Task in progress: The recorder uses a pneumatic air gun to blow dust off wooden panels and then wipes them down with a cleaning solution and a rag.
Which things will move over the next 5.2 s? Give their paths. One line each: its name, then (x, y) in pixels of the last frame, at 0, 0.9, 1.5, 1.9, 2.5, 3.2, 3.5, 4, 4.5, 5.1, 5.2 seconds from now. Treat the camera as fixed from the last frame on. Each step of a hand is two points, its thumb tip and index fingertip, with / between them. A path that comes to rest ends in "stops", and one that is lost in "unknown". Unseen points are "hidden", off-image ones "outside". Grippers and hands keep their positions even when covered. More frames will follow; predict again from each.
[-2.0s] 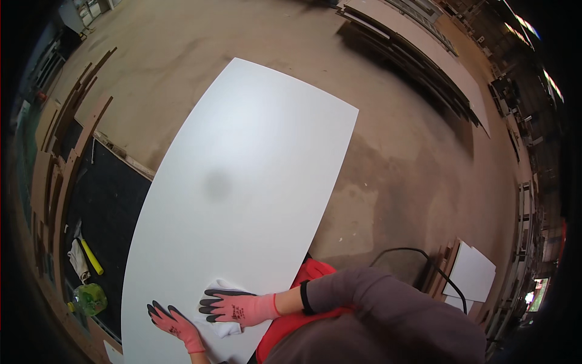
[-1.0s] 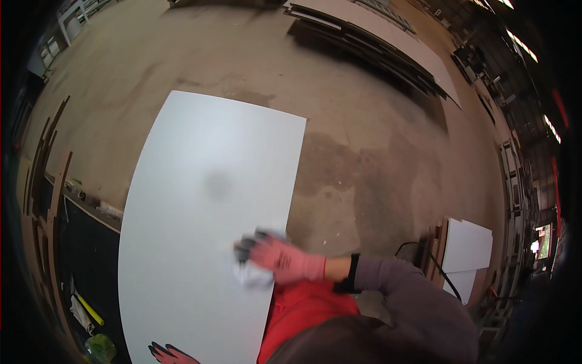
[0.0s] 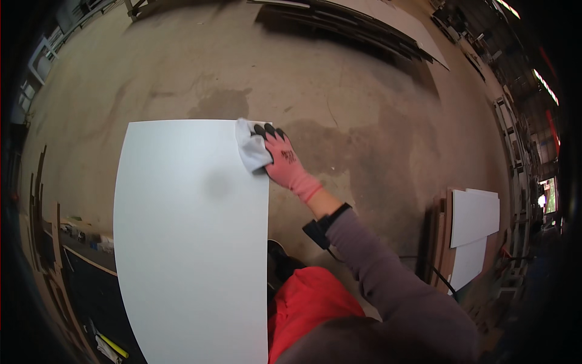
white cleaning rag: (253, 146) (206, 191) (222, 165) (173, 136) (127, 197) (161, 272) (141, 214) (165, 222) (142, 182) (147, 172) (141, 193)
right hand: (262, 159)/(259, 138) (210, 210)/(200, 186) (229, 182)/(223, 156) (167, 163)/(166, 141) (127, 223)/(121, 206) (158, 283)/(143, 269) (138, 234)/(127, 212) (174, 238)/(158, 222) (140, 199)/(131, 175) (151, 188)/(142, 169) (147, 210)/(134, 191)

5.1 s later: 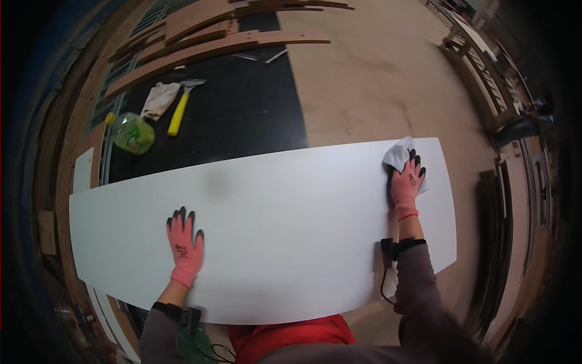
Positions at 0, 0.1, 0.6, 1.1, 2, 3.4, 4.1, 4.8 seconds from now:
large white wooden panel: (268, 237) (268, 237) (268, 237) (268, 237) (268, 237) (249, 244) (263, 275) outside
white cleaning rag: (401, 160) (383, 158) (157, 178) (132, 324) (112, 124) (112, 119) (112, 119) hidden
left hand: (199, 235)/(191, 215) (202, 233)/(193, 214) (123, 265)/(120, 253) (99, 312)/(93, 308) (90, 231)/(89, 222) (89, 205)/(88, 200) (67, 212)/(66, 206) (152, 225)/(156, 222)
right hand: (395, 171)/(408, 158) (379, 171)/(392, 155) (168, 193)/(171, 171) (143, 335)/(137, 331) (121, 123)/(119, 118) (291, 302)/(288, 302) (288, 351)/(286, 345) outside

